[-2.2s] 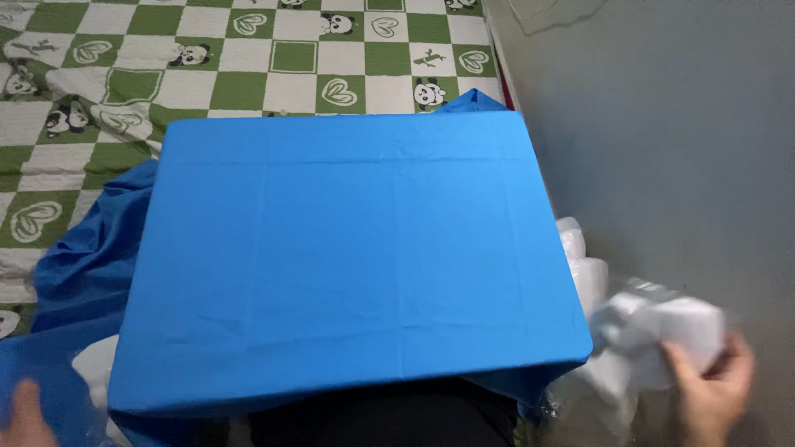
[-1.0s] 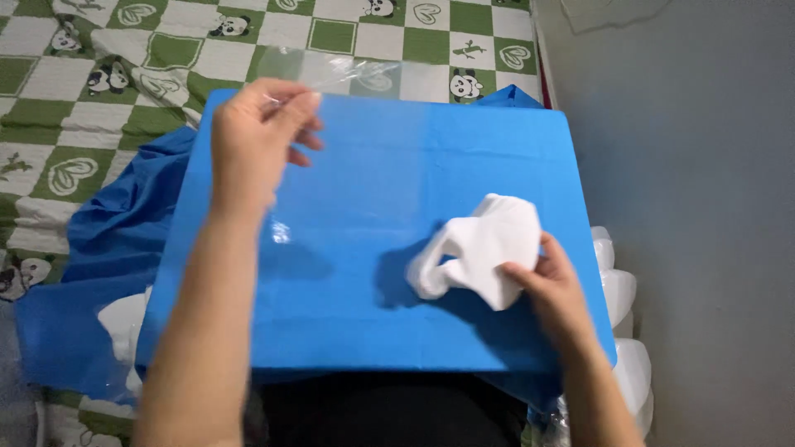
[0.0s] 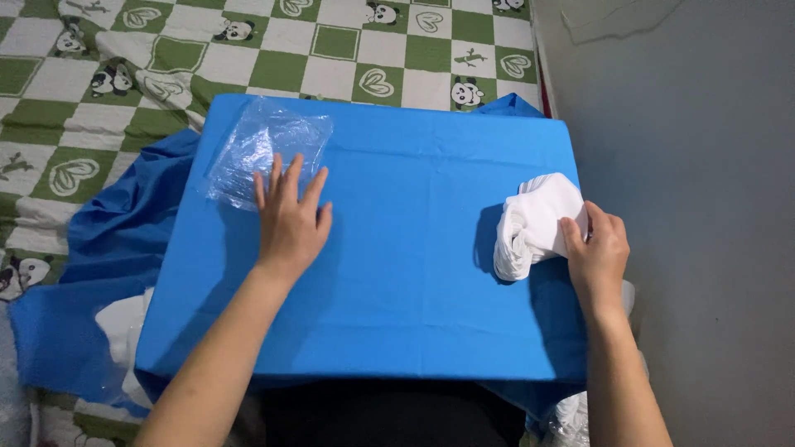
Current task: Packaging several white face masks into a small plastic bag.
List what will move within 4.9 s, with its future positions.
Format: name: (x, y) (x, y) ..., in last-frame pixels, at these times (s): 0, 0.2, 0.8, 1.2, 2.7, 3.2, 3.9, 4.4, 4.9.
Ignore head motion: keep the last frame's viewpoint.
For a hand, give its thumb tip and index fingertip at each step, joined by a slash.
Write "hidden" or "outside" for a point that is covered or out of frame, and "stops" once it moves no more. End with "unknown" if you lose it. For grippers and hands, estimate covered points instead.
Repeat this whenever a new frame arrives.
white face mask: hidden (551, 214) (443, 256) (429, 259) (433, 262) (433, 262) (433, 262) (433, 262) hidden
white face mask: hidden hidden (553, 215) (553, 215) (553, 215) (547, 214) (551, 214) (495, 236) (437, 254)
left hand: (327, 203)/(328, 171) (362, 218)/(368, 190) (402, 259)/(403, 226) (374, 252)/(381, 240) (380, 250)/(371, 237) (380, 250)/(372, 238) (379, 250)/(372, 237) (406, 273)/(393, 212) (380, 247)/(386, 229)
right hand: (564, 219)/(588, 206) (572, 221)/(589, 211) (483, 268)/(488, 242) (463, 270)/(453, 252) (563, 243)/(588, 229) (566, 244)/(588, 224) (568, 244)/(590, 215) (537, 271)/(540, 256) (473, 280)/(482, 244)

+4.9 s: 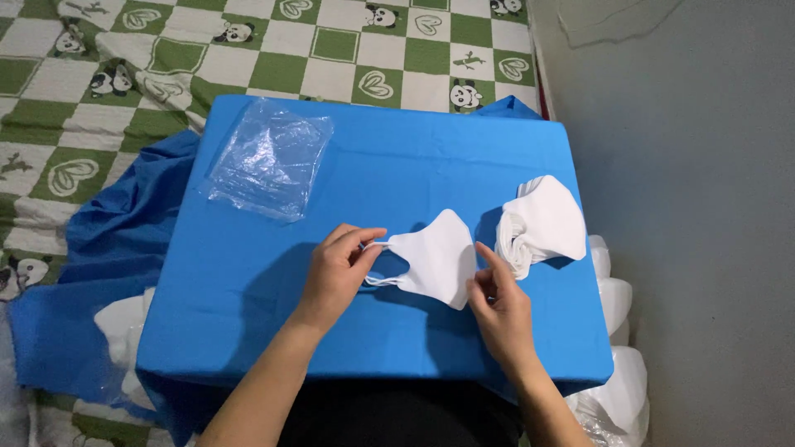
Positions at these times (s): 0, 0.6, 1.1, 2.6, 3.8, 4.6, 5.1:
white face mask: (549, 217) (549, 217) (549, 217) (565, 216) (436, 263) (438, 261) (443, 270)
left hand: (380, 250)/(386, 232) (383, 264)/(385, 246) (376, 258)/(377, 243) (384, 256)/(382, 238) (382, 255)/(387, 244) (379, 260)/(376, 248) (382, 254)/(374, 238)
right hand: (473, 283)/(481, 247) (469, 281)/(462, 255) (468, 286)/(461, 260) (601, 228)/(606, 223) (470, 278)/(466, 247) (464, 276)/(454, 260) (567, 232)/(603, 214)

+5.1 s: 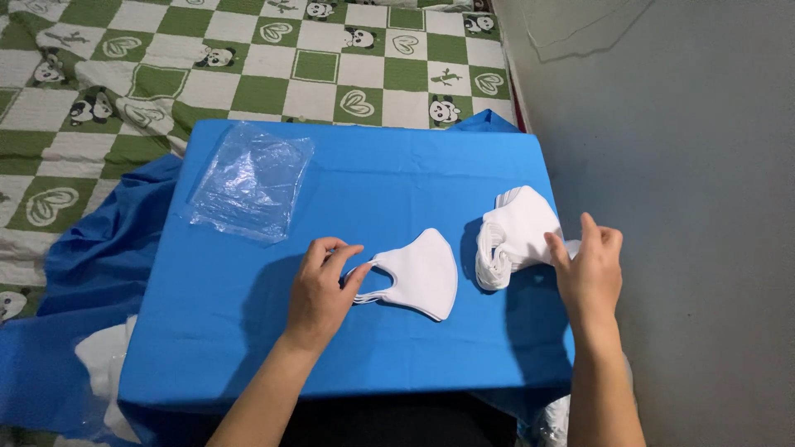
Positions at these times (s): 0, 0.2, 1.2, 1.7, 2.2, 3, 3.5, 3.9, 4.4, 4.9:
white face mask: (527, 226) (527, 226) (448, 251) (423, 267) (419, 270) (420, 272) (420, 272) (420, 272) (420, 272) hidden
white face mask: hidden hidden hidden (528, 226) (528, 226) (528, 226) (527, 226) (534, 223) (542, 225) (428, 262)
left hand: (368, 267)/(359, 251) (365, 266)/(359, 251) (389, 284)/(365, 222) (368, 265)/(375, 247) (368, 275)/(372, 257) (372, 274)/(362, 254) (372, 271)/(362, 251) (371, 271)/(362, 251) (375, 267)/(367, 247) (378, 275)/(376, 240)
right hand: (547, 237)/(581, 219) (545, 238)/(566, 231) (491, 277)/(502, 240) (460, 284)/(461, 252) (452, 288)/(446, 263) (529, 253)/(536, 231) (543, 244)/(566, 233) (559, 237)/(568, 234) (579, 237)/(580, 237) (468, 285)/(475, 247)

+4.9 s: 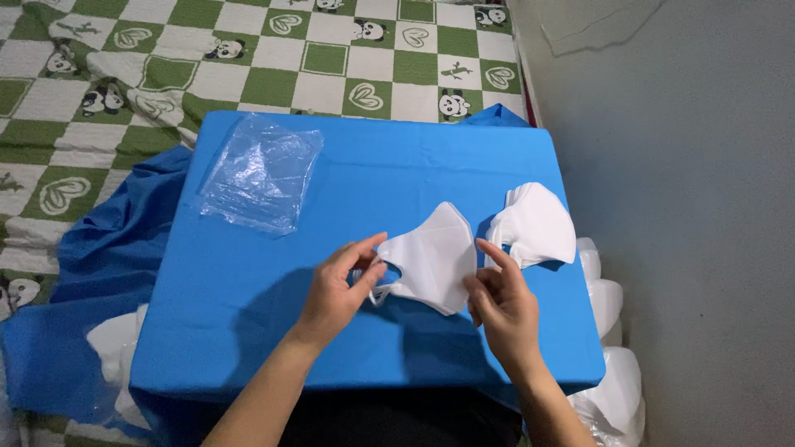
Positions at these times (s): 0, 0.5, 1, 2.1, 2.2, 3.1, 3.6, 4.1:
white face mask: (539, 223) (539, 223) (539, 223) (539, 223) (537, 221) (550, 222) (425, 257) (427, 262)
left hand: (384, 270)/(382, 234) (372, 264)/(380, 246) (367, 265)/(377, 252) (381, 265)/(370, 245) (381, 266)/(371, 246) (383, 263)/(376, 241) (383, 269)/(381, 237) (368, 260)/(373, 241)
right hand: (474, 281)/(482, 243) (461, 279)/(460, 249) (457, 279)/(449, 264) (552, 238)/(575, 226) (552, 239)/(574, 227) (583, 235)/(586, 235) (458, 283)/(460, 255) (461, 280)/(462, 249)

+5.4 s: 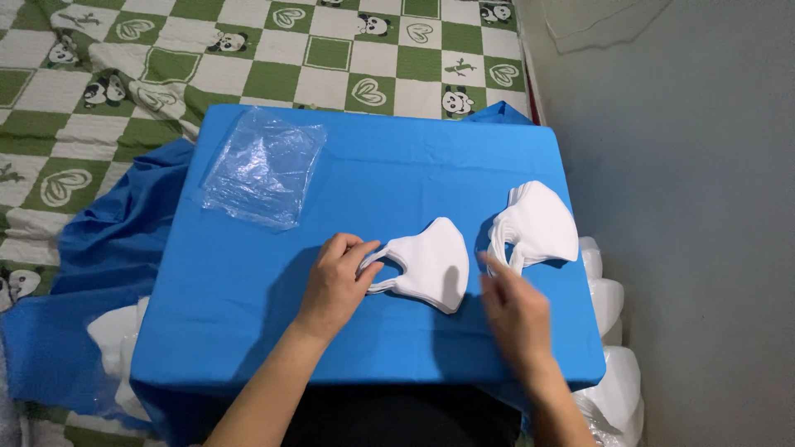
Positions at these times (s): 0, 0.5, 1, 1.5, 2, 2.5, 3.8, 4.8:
white face mask: (542, 222) (540, 222) (531, 219) (440, 257) (431, 263) (433, 264) (433, 264) hidden
white face mask: hidden hidden hidden (541, 223) (541, 223) (541, 223) (539, 223) (442, 255)
left hand: (381, 265)/(377, 246) (380, 257)/(376, 243) (389, 262)/(385, 240) (379, 258)/(378, 226) (379, 264)/(382, 244) (384, 261)/(378, 243) (382, 257)/(379, 241) (388, 248)/(392, 221)
right hand: (487, 278)/(486, 254) (550, 239)/(581, 226) (564, 244)/(568, 235) (476, 282)/(486, 247) (465, 283)/(462, 255) (480, 280)/(475, 255) (554, 241)/(576, 224) (475, 280)/(487, 240)

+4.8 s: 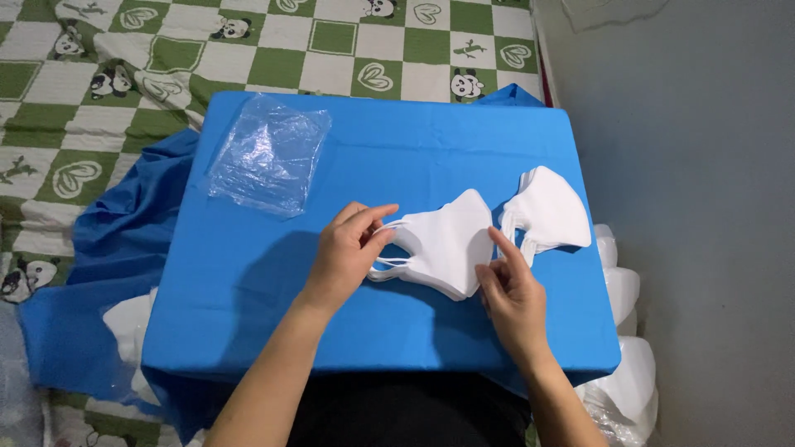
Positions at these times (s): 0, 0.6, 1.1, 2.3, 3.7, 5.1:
white face mask: (553, 207) (553, 207) (553, 207) (526, 216) (437, 247) (436, 248)
left hand: (394, 235)/(399, 208) (381, 249)/(391, 233) (387, 246)/(386, 227) (409, 249)/(393, 202) (381, 248)/(390, 232) (391, 249)/(381, 223)
right hand: (483, 268)/(495, 228) (470, 274)/(465, 244) (486, 268)/(484, 242) (562, 237)/(569, 224) (470, 266)/(462, 246) (561, 226)/(596, 203)

